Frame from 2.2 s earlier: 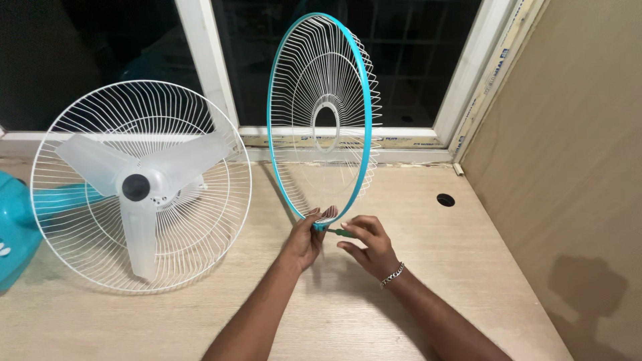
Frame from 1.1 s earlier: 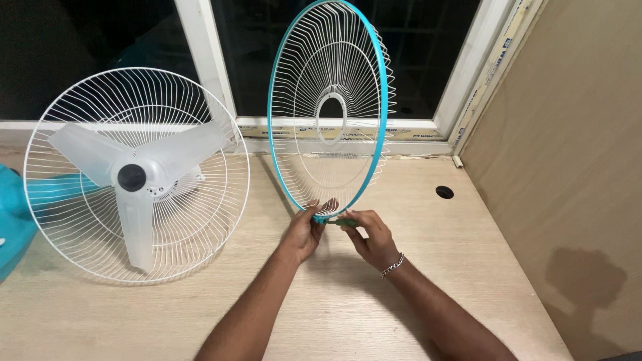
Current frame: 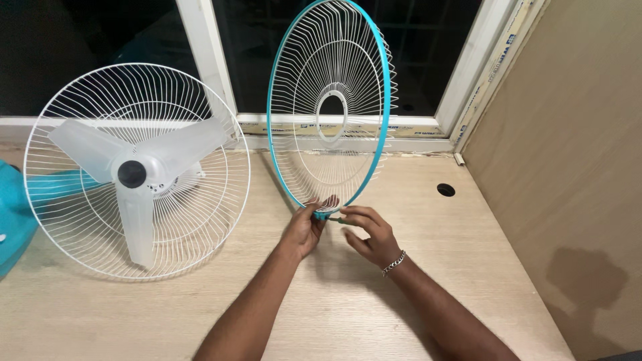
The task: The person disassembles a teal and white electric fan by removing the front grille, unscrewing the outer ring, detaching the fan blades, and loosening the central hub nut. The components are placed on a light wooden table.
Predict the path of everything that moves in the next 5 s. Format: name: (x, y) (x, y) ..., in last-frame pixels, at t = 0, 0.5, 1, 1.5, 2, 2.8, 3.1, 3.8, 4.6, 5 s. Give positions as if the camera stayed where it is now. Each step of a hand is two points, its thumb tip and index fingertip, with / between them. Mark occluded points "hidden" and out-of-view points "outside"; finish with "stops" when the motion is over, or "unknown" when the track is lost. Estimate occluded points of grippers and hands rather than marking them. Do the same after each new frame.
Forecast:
white wire front grille: (331, 112) (328, 114) (329, 115) (320, 126) (321, 128) (329, 132) (334, 134) (352, 143) (371, 186) (371, 186)
teal outer ring: (328, 107) (327, 109) (328, 109) (322, 123) (324, 124) (331, 130) (336, 132) (360, 142) (362, 178) (371, 164)
small green screwdriver: (342, 221) (344, 219) (346, 218) (379, 203) (364, 212) (359, 212) (350, 224) (342, 229) (343, 234) (354, 232)
left hand: (318, 201)/(325, 196) (318, 201)/(327, 197) (315, 203)/(321, 196) (316, 200)/(318, 193) (324, 202)/(331, 191) (325, 210)/(329, 205) (326, 210)/(322, 200) (322, 227)/(308, 193) (314, 217)/(312, 208) (318, 214)/(323, 205)
right hand: (346, 231)/(347, 219) (341, 226)/(347, 212) (345, 223)/(346, 205) (367, 196)/(366, 202) (343, 218)/(349, 214) (347, 224)/(340, 214) (346, 230)/(341, 214) (342, 232)/(340, 222) (333, 230)/(334, 223) (354, 220)/(347, 208)

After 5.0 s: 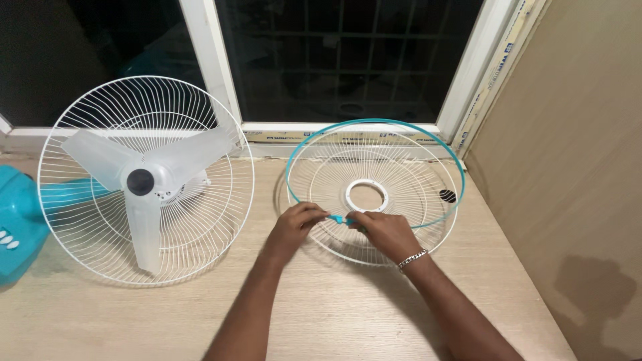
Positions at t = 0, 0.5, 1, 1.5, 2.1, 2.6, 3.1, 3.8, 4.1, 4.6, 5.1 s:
teal outer ring: (375, 173) (365, 176) stops
small green screwdriver: (358, 240) (370, 237) (364, 241) (366, 237) (366, 237) (366, 237) (367, 237) (367, 237) (368, 236) (372, 232) (375, 231)
left hand: (322, 222)/(327, 213) (335, 232)/(337, 224) (339, 236)/(330, 230) (337, 238)/(337, 223) (335, 234)/(338, 228) (338, 237)/(339, 227) (337, 238)/(339, 227) (336, 233)/(340, 226) stops
right hand: (358, 229)/(351, 217) (364, 235)/(354, 223) (359, 241)/(348, 227) (358, 234)/(351, 224) (358, 235)/(351, 224) (362, 238)/(352, 222) (360, 236)/(351, 222) (360, 238)/(350, 222) (356, 233)/(352, 222) (356, 237)/(355, 225) (358, 235)/(359, 229)

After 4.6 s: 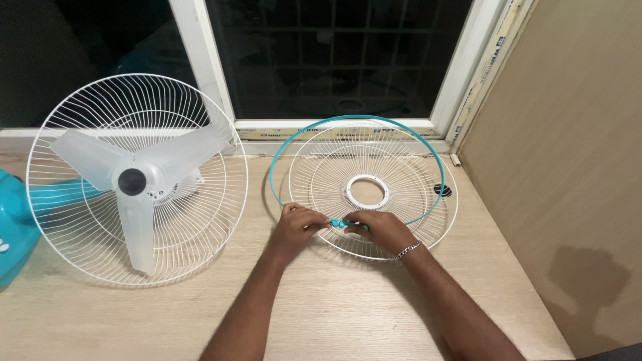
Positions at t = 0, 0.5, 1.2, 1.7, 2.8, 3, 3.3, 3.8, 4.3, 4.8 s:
small green screwdriver: (364, 227) (367, 226) (370, 229) (372, 232) (370, 235) (371, 235) (374, 237) (373, 234) (370, 233) (368, 230)
left hand: (326, 227)/(327, 223) (327, 226)/(330, 221) (333, 233)/(338, 224) (335, 233)/(331, 234) (335, 233)/(333, 231) (338, 234)/(335, 232) (341, 232)/(335, 230) (342, 234)/(337, 230) (343, 231)/(340, 226) (352, 234)/(349, 224)
right hand: (348, 232)/(346, 220) (350, 230)/(350, 224) (355, 237)/(352, 228) (356, 237)/(353, 230) (358, 236)/(353, 228) (359, 237)/(356, 232) (359, 233)/(357, 228) stops

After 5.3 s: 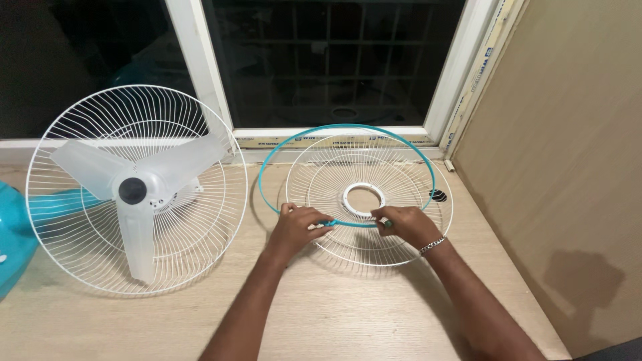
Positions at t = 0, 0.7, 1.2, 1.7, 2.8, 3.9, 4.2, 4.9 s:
teal outer ring: (347, 175) (342, 190) (339, 192) (338, 193) (343, 191) stops
small green screwdriver: (386, 224) (362, 222) (359, 223) (359, 225) (365, 220) (359, 227) stops
small metal screw: (370, 218) (343, 219) (340, 220) (337, 219) (342, 214) (341, 221) (343, 220) (338, 220)
left hand: (332, 231)/(330, 222) (304, 242)/(290, 217) (286, 273)/(278, 268) (285, 266)/(278, 268) (338, 220)/(337, 214) (339, 227)/(340, 220) (338, 228)/(336, 212) (331, 223)/(328, 206)
right hand: (377, 228)/(373, 214) (350, 229)/(348, 218) (348, 229)/(347, 221) (347, 229)/(342, 217) (350, 220)/(347, 212) (344, 227)/(344, 221) stops

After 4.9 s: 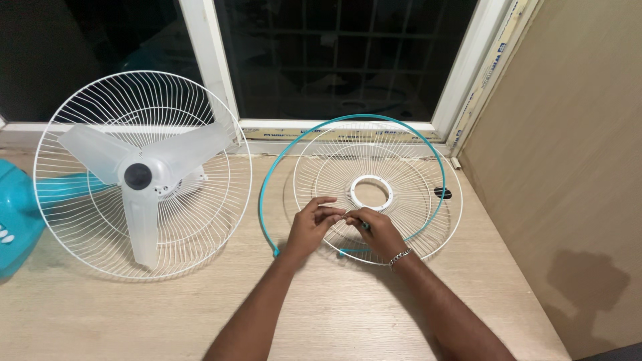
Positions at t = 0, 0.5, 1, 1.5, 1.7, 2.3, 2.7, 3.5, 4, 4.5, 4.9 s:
left hand: (338, 218)/(336, 200) (341, 222)/(337, 201) (334, 215)/(330, 202) (339, 222)/(335, 208) (339, 221)/(335, 207) (347, 227)/(346, 210) (345, 226)/(346, 218) (342, 227)/(341, 220) stops

